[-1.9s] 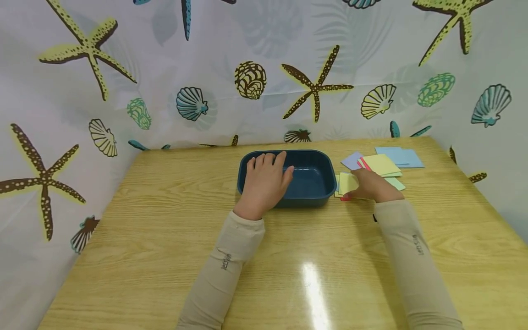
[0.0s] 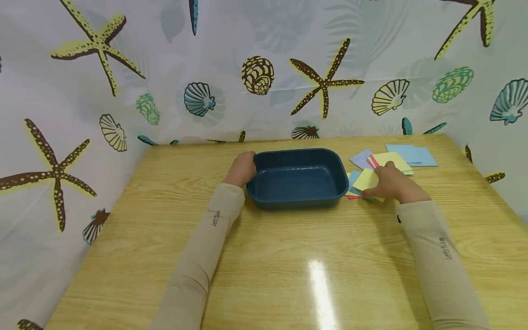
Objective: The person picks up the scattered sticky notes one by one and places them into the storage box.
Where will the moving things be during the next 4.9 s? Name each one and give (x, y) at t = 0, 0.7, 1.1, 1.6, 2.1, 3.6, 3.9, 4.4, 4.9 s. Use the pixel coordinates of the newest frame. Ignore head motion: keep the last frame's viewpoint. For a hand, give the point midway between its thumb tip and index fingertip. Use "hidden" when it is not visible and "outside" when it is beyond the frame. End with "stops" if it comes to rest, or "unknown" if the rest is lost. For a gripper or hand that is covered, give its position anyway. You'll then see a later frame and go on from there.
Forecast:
dark blue plastic storage box: (297, 178) (302, 192) (307, 198) (306, 202) stops
yellow sticky note: (368, 182) (363, 159) (311, 172) (280, 202) (275, 207) stops
blue sticky note: (355, 182) (355, 182) (355, 182) (355, 182) (355, 182) (362, 182) (362, 182) (360, 182) (357, 170)
left hand: (257, 159) (262, 167) (264, 173) stops
right hand: (365, 186) (359, 163) (307, 174) (273, 198) (270, 205) (355, 182) (355, 182) (354, 181) (351, 174)

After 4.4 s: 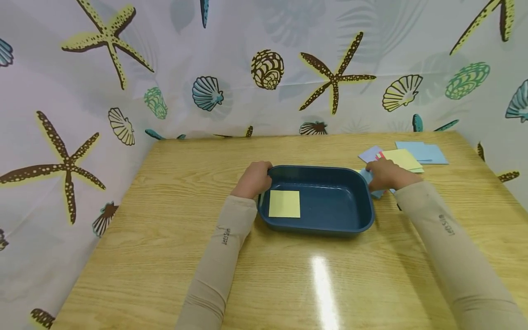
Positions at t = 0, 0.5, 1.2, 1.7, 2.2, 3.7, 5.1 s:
blue sticky note: (371, 180) (369, 167) (336, 156) (285, 195) (280, 203) stops
right hand: (363, 178) (360, 171) (330, 161) (285, 198) (280, 203) (280, 196) (389, 164)

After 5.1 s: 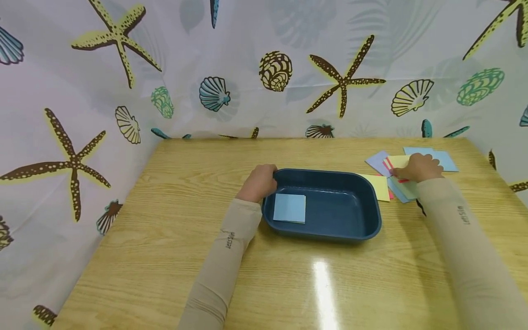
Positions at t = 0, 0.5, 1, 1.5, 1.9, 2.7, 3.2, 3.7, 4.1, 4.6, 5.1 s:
yellow sticky note: (404, 164) (399, 163) (400, 162) (386, 143) (355, 142) (287, 201) (286, 206) stops
right hand: (397, 169) (392, 172) (395, 167) (379, 148) (349, 148) (291, 202) (289, 206) (288, 207) (287, 206) (293, 179) (360, 169)

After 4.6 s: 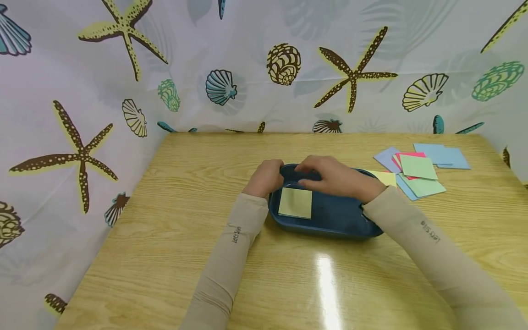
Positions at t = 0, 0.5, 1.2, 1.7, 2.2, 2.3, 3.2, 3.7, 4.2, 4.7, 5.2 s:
yellow sticky note: (385, 180) (385, 180) (382, 180) (383, 167) (345, 164) (328, 175) (292, 203) stops
right hand: (300, 175) (369, 166) (369, 180) (375, 167) (337, 166) (321, 175) (289, 200) (289, 203) (288, 202) (296, 183) (390, 141)

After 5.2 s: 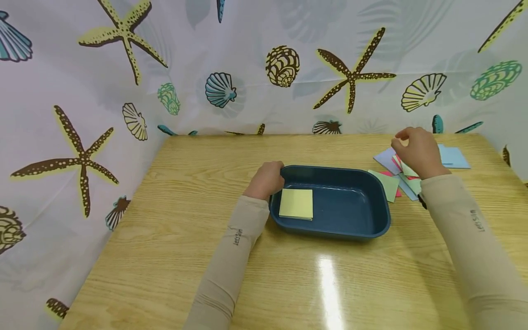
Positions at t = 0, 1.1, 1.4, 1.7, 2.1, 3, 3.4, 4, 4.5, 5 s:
pale green sticky note: (412, 170) (417, 162) (413, 151) (399, 143) (328, 164) (292, 202) stops
right hand: (389, 141) (411, 166) (407, 157) (392, 147) (326, 166) (293, 201) (293, 204) (292, 201) (338, 149) (402, 159)

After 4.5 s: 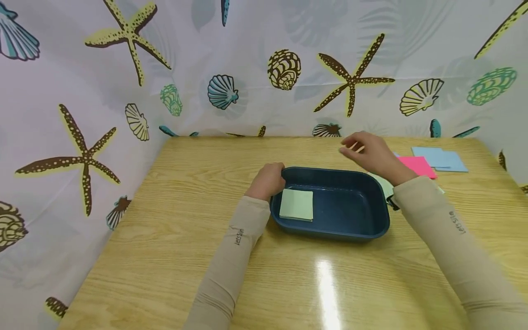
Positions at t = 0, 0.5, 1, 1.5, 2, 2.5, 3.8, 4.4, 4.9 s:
bright pink sticky note: (417, 167) (409, 165) (412, 166) (410, 164) (402, 151) (357, 148) (291, 202) (291, 203) (287, 205)
right hand: (338, 150) (401, 162) (407, 172) (406, 171) (394, 160) (354, 155) (300, 208) (295, 207) (286, 207)

